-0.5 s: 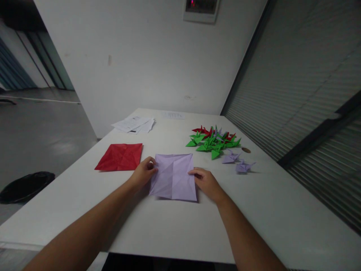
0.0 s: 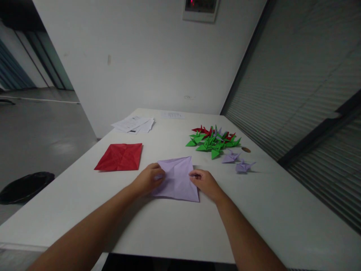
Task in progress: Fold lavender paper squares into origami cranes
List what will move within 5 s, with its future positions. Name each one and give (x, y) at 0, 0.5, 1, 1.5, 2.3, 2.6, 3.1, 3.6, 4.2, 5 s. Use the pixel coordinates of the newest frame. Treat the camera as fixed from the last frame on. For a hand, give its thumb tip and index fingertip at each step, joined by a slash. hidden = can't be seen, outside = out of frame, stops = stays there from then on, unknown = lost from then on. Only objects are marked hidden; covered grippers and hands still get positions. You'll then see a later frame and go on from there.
lavender paper square: (175, 178) (175, 179) (175, 179) (176, 169) (175, 174) (175, 176) (175, 178) (175, 180) stops
left hand: (164, 180)/(167, 177) (154, 178)/(169, 175) (154, 179)/(163, 176) (159, 170)/(160, 171) (160, 171)/(158, 166) (161, 172)/(156, 166) (159, 173)/(156, 167) (158, 175)/(156, 169) (156, 177)/(156, 175) (156, 177)/(156, 175)
right hand: (190, 178)/(188, 176) (197, 180)/(188, 173) (196, 182)/(188, 174) (192, 177)/(192, 178) (192, 172)/(197, 179) (191, 175)/(197, 181) (192, 179)/(197, 184) (192, 180)/(193, 178) stops

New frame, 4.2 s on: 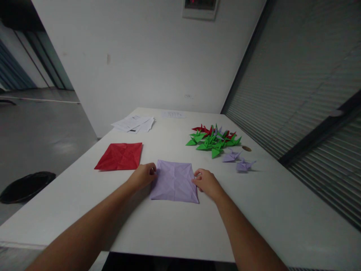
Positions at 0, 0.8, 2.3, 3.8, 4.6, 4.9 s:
left hand: (155, 176)/(156, 174) (156, 176)/(156, 174) (155, 164)/(151, 161) (155, 167)/(155, 161) (155, 163)/(152, 162) (152, 160)/(150, 160)
right hand: (193, 181)/(194, 178) (193, 179)/(194, 177) (195, 173)/(198, 169) (195, 173)/(194, 166) (197, 168)/(199, 169) (201, 168)/(201, 168)

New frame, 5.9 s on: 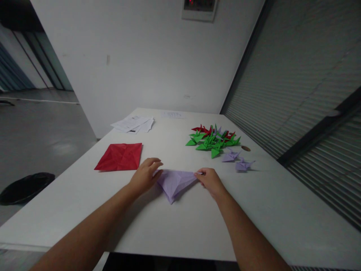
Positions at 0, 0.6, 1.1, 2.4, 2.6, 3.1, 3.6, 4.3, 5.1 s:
lavender paper square: (174, 182) (178, 185) (175, 186) (175, 184) (176, 184) (175, 183) (177, 183) (178, 184) (170, 160)
left hand: (162, 171)/(165, 165) (174, 193)/(178, 180) (177, 196)/(178, 176) (167, 190)/(166, 171) (165, 188)/(163, 170) (160, 188)/(159, 168) (166, 191)/(172, 173) (161, 182)/(170, 175) (160, 162)/(160, 163)
right hand: (194, 173)/(195, 176) (190, 174)/(188, 171) (172, 192)/(171, 174) (184, 189)/(187, 171) (186, 188)/(189, 171) (188, 186)/(192, 170) (188, 184)/(191, 169) (188, 183)/(191, 169) (183, 175)/(185, 173)

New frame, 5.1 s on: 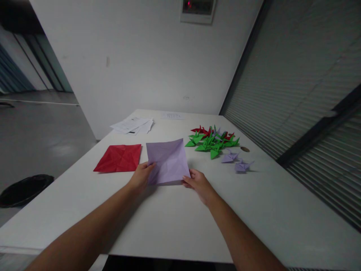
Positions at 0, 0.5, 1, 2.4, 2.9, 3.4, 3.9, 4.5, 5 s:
lavender paper square: (168, 162) (167, 166) (173, 168) (173, 180) (176, 184) (176, 185) (180, 188) (176, 188) (175, 186)
left hand: (158, 164)/(159, 165) (157, 164)/(156, 160) (152, 164)/(148, 164) (152, 168)/(151, 168) (155, 174)/(154, 170) (152, 174)/(153, 172) (174, 198)/(180, 182) (174, 197)/(178, 181) (173, 197)/(174, 178)
right hand: (182, 176)/(183, 175) (185, 173)/(187, 177) (195, 171)/(196, 173) (196, 170)/(195, 171) (192, 174)/(194, 174) (194, 175)/(196, 174) (193, 175)/(194, 175) (178, 188)/(173, 177) (177, 193)/(175, 176)

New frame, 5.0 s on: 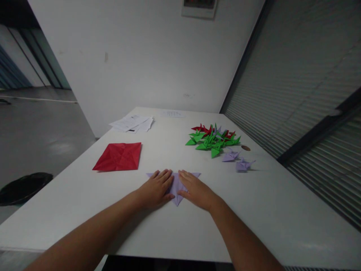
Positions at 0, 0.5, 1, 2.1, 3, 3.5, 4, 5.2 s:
lavender paper square: (177, 185) (177, 185) (178, 185) (179, 178) (176, 173) (176, 176) (176, 174) (180, 175)
left hand: (174, 197)/(175, 177) (169, 193)/(169, 174) (164, 192)/(162, 171) (161, 167)/(162, 173) (161, 170)/(157, 172) (161, 172)/(157, 174) (160, 170)/(155, 172) (172, 193)/(177, 190)
right hand: (178, 193)/(176, 176) (184, 189)/(184, 172) (190, 185)/(192, 171) unknown

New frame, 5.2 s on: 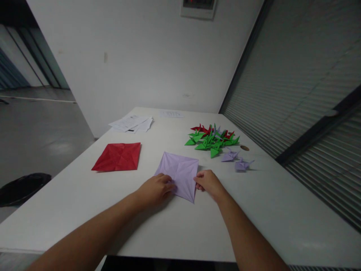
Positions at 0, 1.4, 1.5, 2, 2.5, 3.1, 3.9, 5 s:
lavender paper square: (179, 175) (181, 178) (181, 178) (179, 184) (174, 185) (173, 190) (178, 182) (178, 181)
left hand: (172, 192)/(176, 190) (167, 198)/(176, 195) (167, 199)/(176, 195) (167, 202)/(177, 194) (169, 199)/(174, 196) (171, 197)/(174, 176) (169, 188)/(169, 175) (162, 198)/(166, 171)
right hand: (192, 179)/(195, 181) (207, 160)/(188, 165) (207, 161)/(186, 166) (188, 181)/(179, 170) (176, 197)/(173, 176) (173, 202)/(170, 181) (190, 189)/(186, 175) (191, 197)/(189, 173)

